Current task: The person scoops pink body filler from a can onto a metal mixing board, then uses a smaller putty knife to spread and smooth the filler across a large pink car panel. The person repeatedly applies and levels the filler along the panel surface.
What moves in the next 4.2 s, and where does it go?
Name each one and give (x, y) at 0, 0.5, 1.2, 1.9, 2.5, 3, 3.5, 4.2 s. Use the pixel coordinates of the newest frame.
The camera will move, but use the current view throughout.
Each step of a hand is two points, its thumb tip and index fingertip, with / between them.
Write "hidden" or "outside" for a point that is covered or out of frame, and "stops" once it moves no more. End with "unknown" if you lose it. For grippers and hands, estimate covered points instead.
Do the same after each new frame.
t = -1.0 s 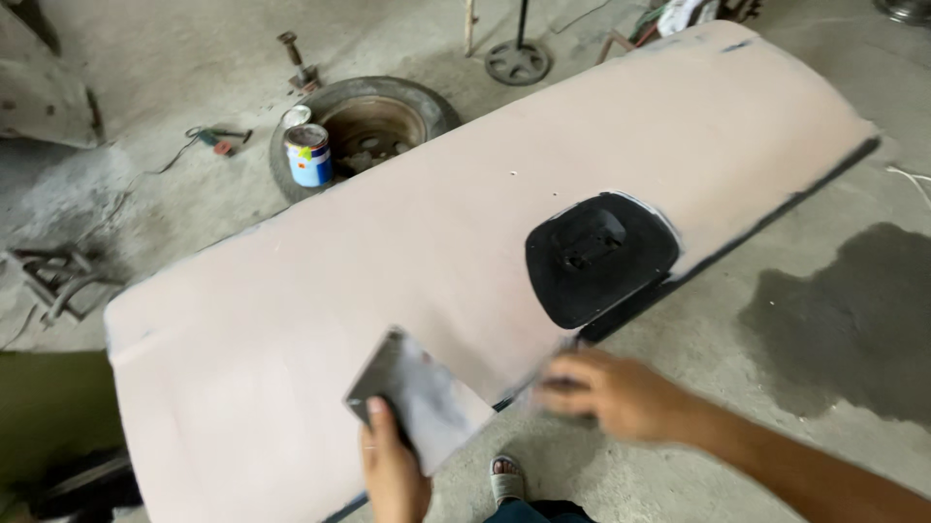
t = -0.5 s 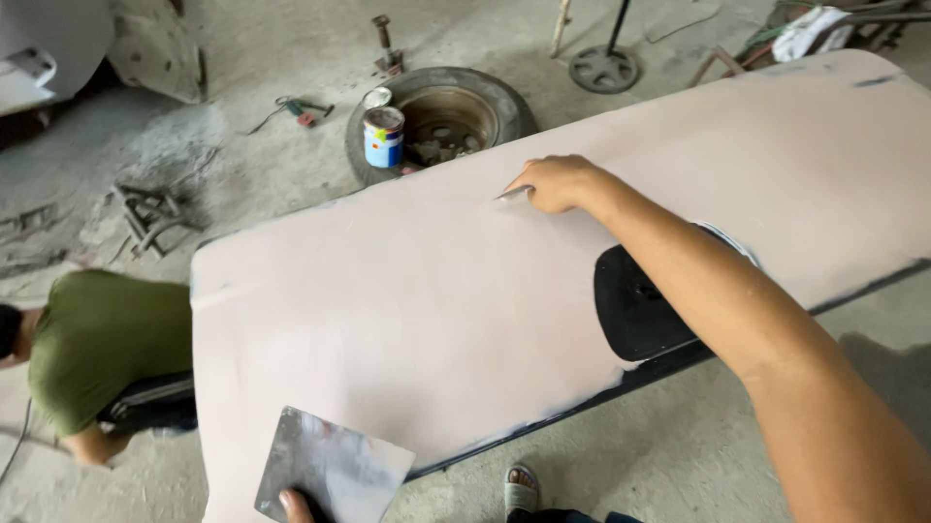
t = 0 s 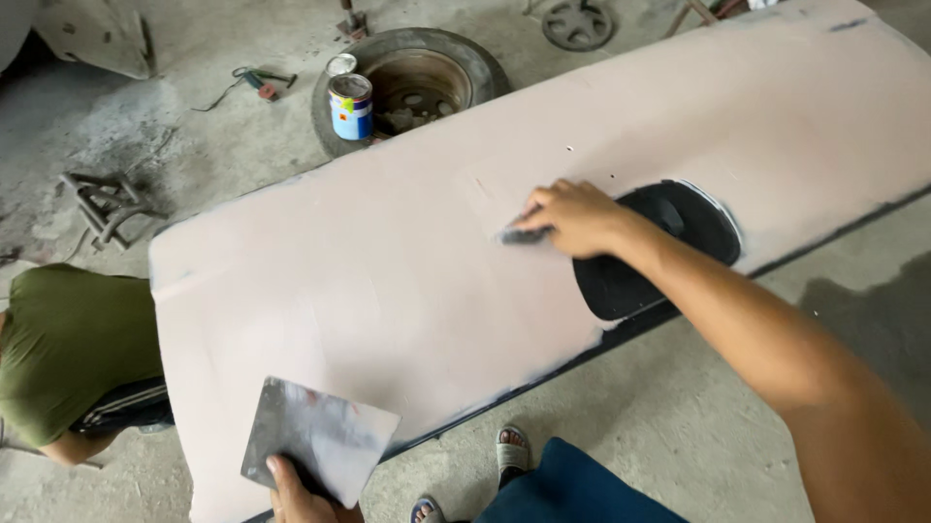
large metal mixing board: (320, 440) (364, 377) (310, 467) (304, 455) (337, 407) (320, 428) (283, 477) (315, 436)
small putty knife: (524, 232) (581, 356) (484, 166) (523, 236) (570, 373) (531, 224) (481, 157) (556, 299)
left hand: (264, 454)/(279, 425) (320, 388)/(336, 363) (247, 482)/(256, 450) (249, 475)/(261, 441) (289, 426)/(302, 395) (270, 451)/(278, 420) (223, 504)/(229, 479) (264, 454)/(273, 423)
right hand: (560, 230)/(516, 235) (602, 393)/(555, 363) (512, 170)/(479, 170) (558, 249)/(509, 250) (593, 406)/(549, 377) (562, 234)/(525, 218) (515, 157)/(477, 161) (579, 329)/(525, 307)

